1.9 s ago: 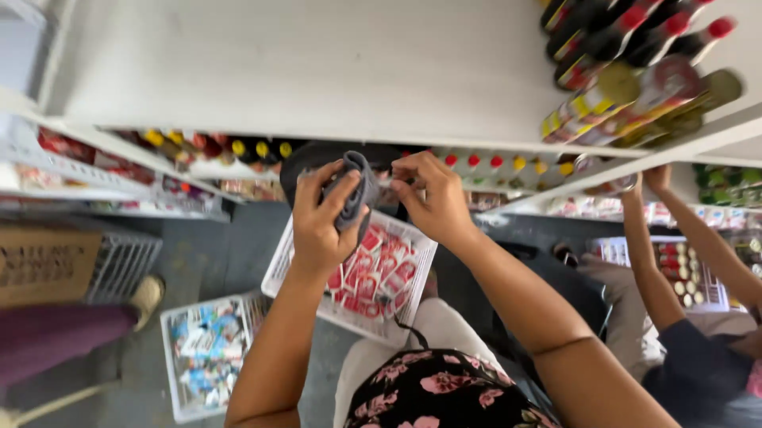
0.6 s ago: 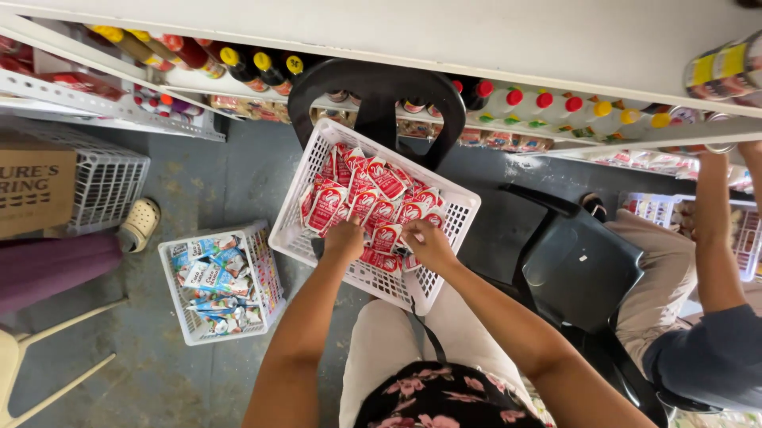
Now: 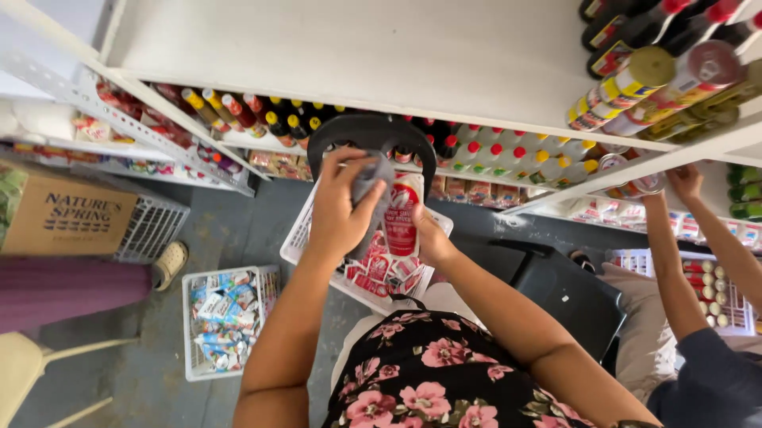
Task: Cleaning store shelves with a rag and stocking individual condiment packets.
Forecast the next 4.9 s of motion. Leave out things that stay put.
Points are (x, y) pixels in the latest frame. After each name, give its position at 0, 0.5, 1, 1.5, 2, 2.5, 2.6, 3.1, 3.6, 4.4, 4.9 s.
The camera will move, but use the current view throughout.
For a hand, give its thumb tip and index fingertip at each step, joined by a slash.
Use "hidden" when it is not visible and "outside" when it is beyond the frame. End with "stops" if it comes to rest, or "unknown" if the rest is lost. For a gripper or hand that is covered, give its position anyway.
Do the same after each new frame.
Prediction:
gray cleaning rag: (373, 196) (422, 182) (370, 167) (454, 197) (410, 196) (452, 156) (469, 142) outside outside outside outside
red soy sauce pouch: (402, 216) (414, 216) (430, 215) (468, 203) (458, 152) (485, 137) (499, 120) outside outside outside outside
left hand: (388, 193)/(377, 174) (437, 198)/(432, 157) (354, 139)/(371, 123) (461, 214)/(462, 160) (413, 187)/(417, 151) (475, 139)/(462, 118) (494, 123)/(480, 100) outside outside outside outside
right hand: (421, 205)/(391, 203) (474, 202)/(403, 179) (456, 209)/(421, 196) (496, 202)/(442, 138) (475, 143)/(464, 128) (462, 189)/(468, 138) (471, 166)/(480, 141) outside outside outside outside

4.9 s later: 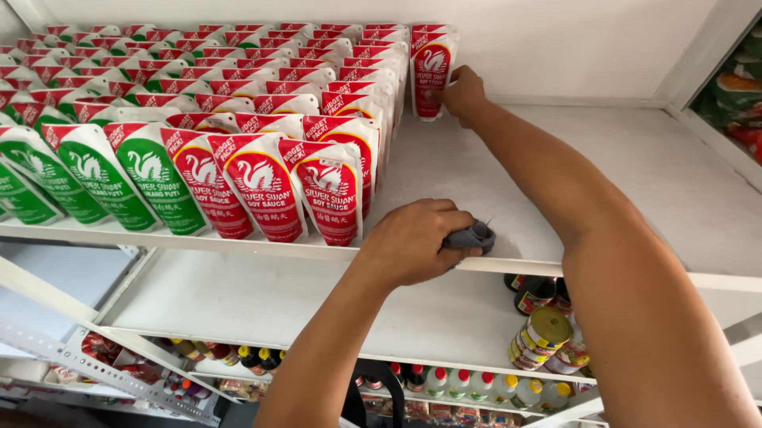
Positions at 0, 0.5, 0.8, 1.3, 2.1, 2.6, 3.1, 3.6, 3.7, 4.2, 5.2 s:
gray cleaning rag: (472, 237) (415, 245) (322, 390) outside outside outside (292, 405) outside outside outside (391, 251)
red soy sauce pouch: (431, 73) (422, 138) stops
red soy sauce pouch: hidden hidden hidden hidden outside outside outside outside outside (354, 407) (496, 160)
left hand: (475, 254)/(468, 236) (428, 264)/(421, 237) (332, 397)/(322, 371) outside outside outside (295, 401)/(285, 380) outside/(321, 410) outside outside/(274, 404) (413, 238)/(392, 214)
right hand: (427, 96)/(450, 81) (477, 136)/(487, 139) (377, 383)/(372, 353) outside outside outside outside/(310, 426) outside/(348, 390) outside/(368, 381) (398, 370)/(371, 374) (481, 180)/(481, 177)

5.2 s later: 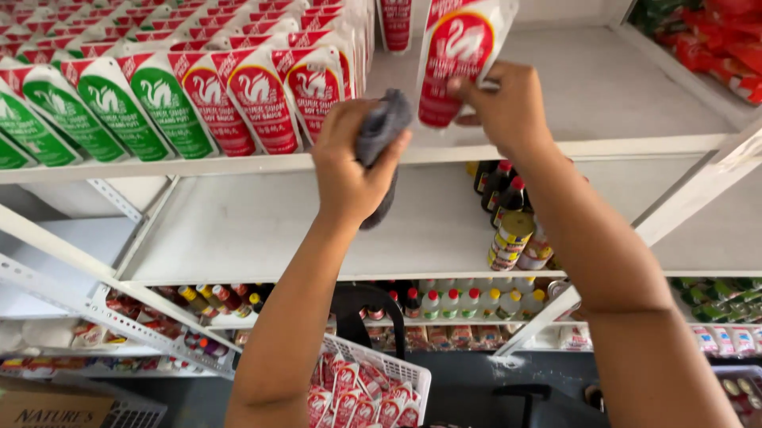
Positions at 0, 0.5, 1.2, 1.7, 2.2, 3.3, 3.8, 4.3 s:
gray cleaning rag: (381, 140) (428, 130) (430, 136) (427, 132) (332, 231) (312, 423) (311, 423) (296, 403)
red soy sauce pouch: (458, 59) outside (391, 3) (387, 15) stops
left hand: (397, 127)/(378, 108) (436, 139)/(424, 121) (438, 146)/(423, 132) (435, 144)/(422, 126) (349, 244)/(335, 219) (318, 423)/(310, 411) (318, 425)/(309, 414) (300, 397)/(293, 386)
right hand: (448, 83)/(450, 83) (409, 10)/(415, 14) (396, 34)/(401, 22) (405, 17)/outside (371, 175)/(378, 151) (361, 410)/(365, 401) (353, 411)/(355, 401) (324, 385)/(326, 379)

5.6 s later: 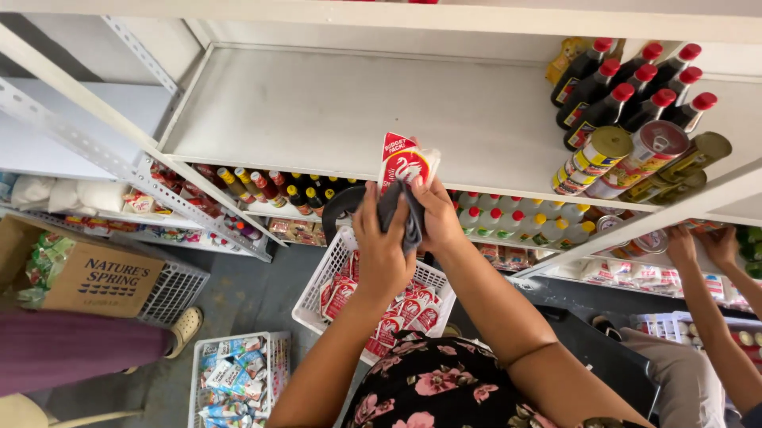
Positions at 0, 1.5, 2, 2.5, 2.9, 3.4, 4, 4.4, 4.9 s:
gray cleaning rag: (402, 214) (410, 191) (442, 166) outside outside outside outside outside (484, 82)
red soy sauce pouch: (406, 172) (442, 167) (482, 154) outside outside outside outside outside outside
left hand: (409, 234)/(401, 195) (424, 171)/(422, 143) (461, 136)/(465, 125) outside outside (567, 13)/outside (564, 12)/outside (564, 9)/outside (474, 106)/(502, 62)
right hand: (424, 173)/(405, 154) (451, 139)/(442, 146) (514, 136)/(491, 147) outside outside outside outside outside outside

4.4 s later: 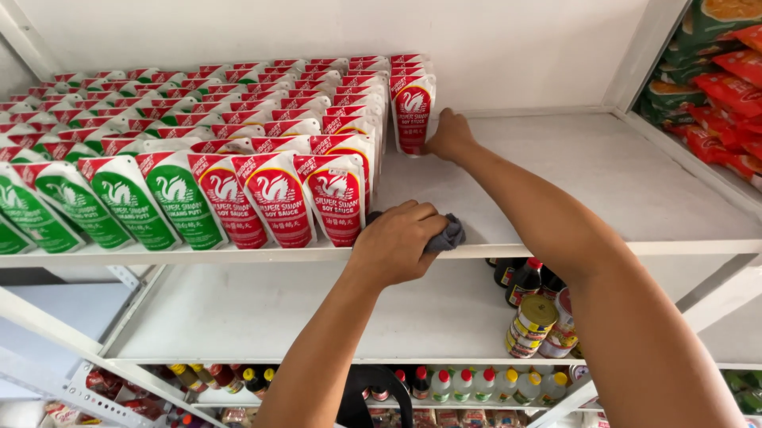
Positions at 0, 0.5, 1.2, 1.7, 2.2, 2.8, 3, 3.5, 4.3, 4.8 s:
gray cleaning rag: (444, 234) (371, 322) outside outside outside outside outside (301, 414) outside (350, 422)
red soy sauce pouch: (413, 114) (403, 161) stops
red soy sauce pouch: hidden hidden hidden outside outside (326, 424) (314, 423) outside (382, 389) (384, 380)
left hand: (432, 250)/(442, 230) (370, 339)/(379, 308) outside outside outside outside outside/(326, 415) (291, 382)/(304, 376) outside/(338, 418) (360, 393)/(367, 380)
right hand: (419, 153)/(444, 120) (424, 246)/(436, 218) outside outside outside (362, 412)/(336, 414) (374, 417)/(332, 414) (369, 426)/(358, 411) (397, 362)/(388, 361) (390, 368)/(383, 360)

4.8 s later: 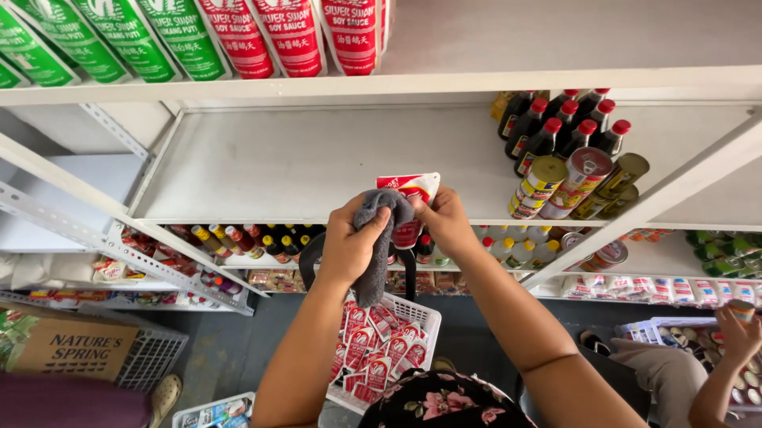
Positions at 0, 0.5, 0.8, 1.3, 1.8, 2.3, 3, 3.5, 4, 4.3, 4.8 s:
gray cleaning rag: (377, 235) (401, 107) (473, 38) (474, 58) (474, 62) (473, 63) (474, 61) (356, 185) (295, 318) (304, 341) (309, 347)
red soy sauce pouch: (407, 207) (497, 64) outside outside outside outside outside hidden hidden hidden hidden
left hand: (388, 209)/(393, 201) (419, 74)/(420, 50) (459, 58)/(497, 10) (467, 71)/(476, 49) (463, 76)/(473, 52) (461, 80)/(472, 52) (463, 71)/(476, 49) (365, 199)/(357, 168) (293, 308)/(291, 300) (303, 325)/(302, 322) (307, 333)/(309, 330)
right hand: (412, 199)/(404, 193) (489, 95)/(487, 85) outside outside outside outside outside (422, 152)/(427, 131) (350, 311)/(351, 307) (351, 326)/(352, 327) (347, 318)/(350, 318)

